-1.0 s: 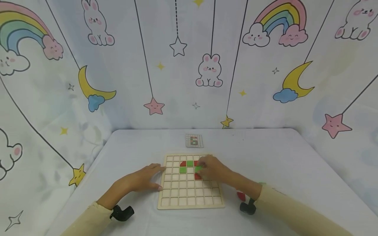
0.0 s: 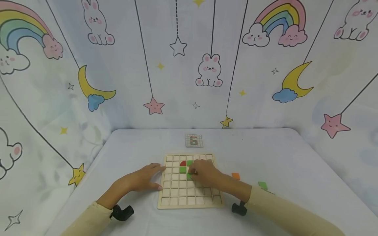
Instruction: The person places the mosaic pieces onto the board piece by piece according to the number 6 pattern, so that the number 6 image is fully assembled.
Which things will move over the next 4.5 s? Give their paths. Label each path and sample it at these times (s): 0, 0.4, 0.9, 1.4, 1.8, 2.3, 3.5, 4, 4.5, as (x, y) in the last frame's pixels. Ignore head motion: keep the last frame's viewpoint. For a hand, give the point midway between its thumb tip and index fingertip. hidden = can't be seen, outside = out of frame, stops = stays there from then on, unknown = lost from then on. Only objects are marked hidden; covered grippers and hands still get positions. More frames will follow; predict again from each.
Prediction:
orange square tile: (236, 176) (236, 176) (236, 176) (236, 176) (236, 176) (236, 176) (222, 169) (201, 164) (186, 172)
right hand: (191, 177) (191, 178) (209, 167) (235, 170) (238, 177) (238, 177) (223, 169) (200, 167) (185, 174)

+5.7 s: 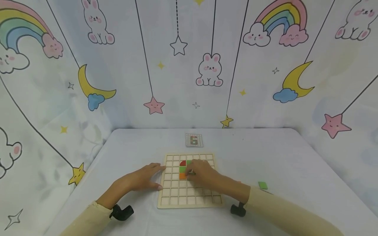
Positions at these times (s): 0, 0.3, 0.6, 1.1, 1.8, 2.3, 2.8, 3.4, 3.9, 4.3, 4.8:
green square tile: (263, 186) (263, 186) (263, 186) (263, 186) (263, 185) (263, 184) (263, 184) (258, 181) (231, 175) (208, 177) (200, 183)
right hand: (187, 178) (201, 173) (221, 168) (256, 176) (265, 187) (264, 186) (264, 186) (258, 183) (232, 177) (208, 181) (201, 185)

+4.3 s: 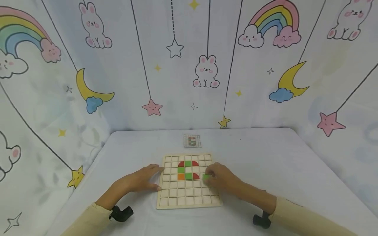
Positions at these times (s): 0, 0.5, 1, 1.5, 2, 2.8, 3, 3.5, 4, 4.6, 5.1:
green square tile: (206, 177) (198, 183) stops
orange square tile: (235, 184) (235, 184) (235, 184) (235, 184) (235, 184) (235, 184) (235, 184) (236, 184) (236, 182) (221, 173) (193, 174)
right hand: (206, 180) (199, 185) (198, 186) (199, 186) (203, 184) (239, 180) (237, 184) (237, 185) (238, 183) (221, 174) (193, 176)

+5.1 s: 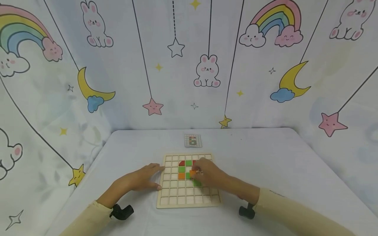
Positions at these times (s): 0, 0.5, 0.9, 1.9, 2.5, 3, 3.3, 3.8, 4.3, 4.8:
orange square tile: (194, 174) (183, 179) (182, 182) stops
red quarter-circle tile: (262, 193) (262, 193) (262, 193) (262, 193) (262, 193) (262, 193) (262, 194) (262, 193) (261, 191) (236, 182)
right hand: (193, 175) (182, 181) (182, 184) (186, 187) (222, 179) (261, 188) (264, 196) (263, 196) (262, 193) (238, 185)

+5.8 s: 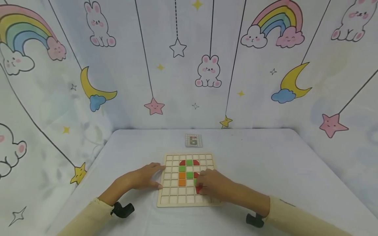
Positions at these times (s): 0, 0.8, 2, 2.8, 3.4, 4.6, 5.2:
green square tile: (252, 194) (252, 194) (252, 194) (252, 194) (252, 190) (211, 182) (191, 188)
right hand: (199, 194) (198, 192) (243, 177) (256, 196) (254, 193) (212, 184) (193, 191)

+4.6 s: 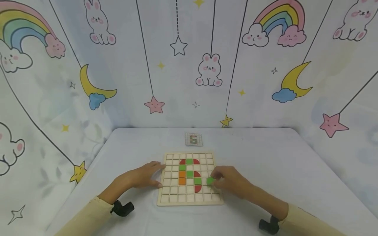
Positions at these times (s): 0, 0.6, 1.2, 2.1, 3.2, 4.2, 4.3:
green square tile: (211, 182) (191, 187) stops
right hand: (212, 183) (193, 190) (190, 192) (191, 193) (240, 191) (241, 195) (240, 194)

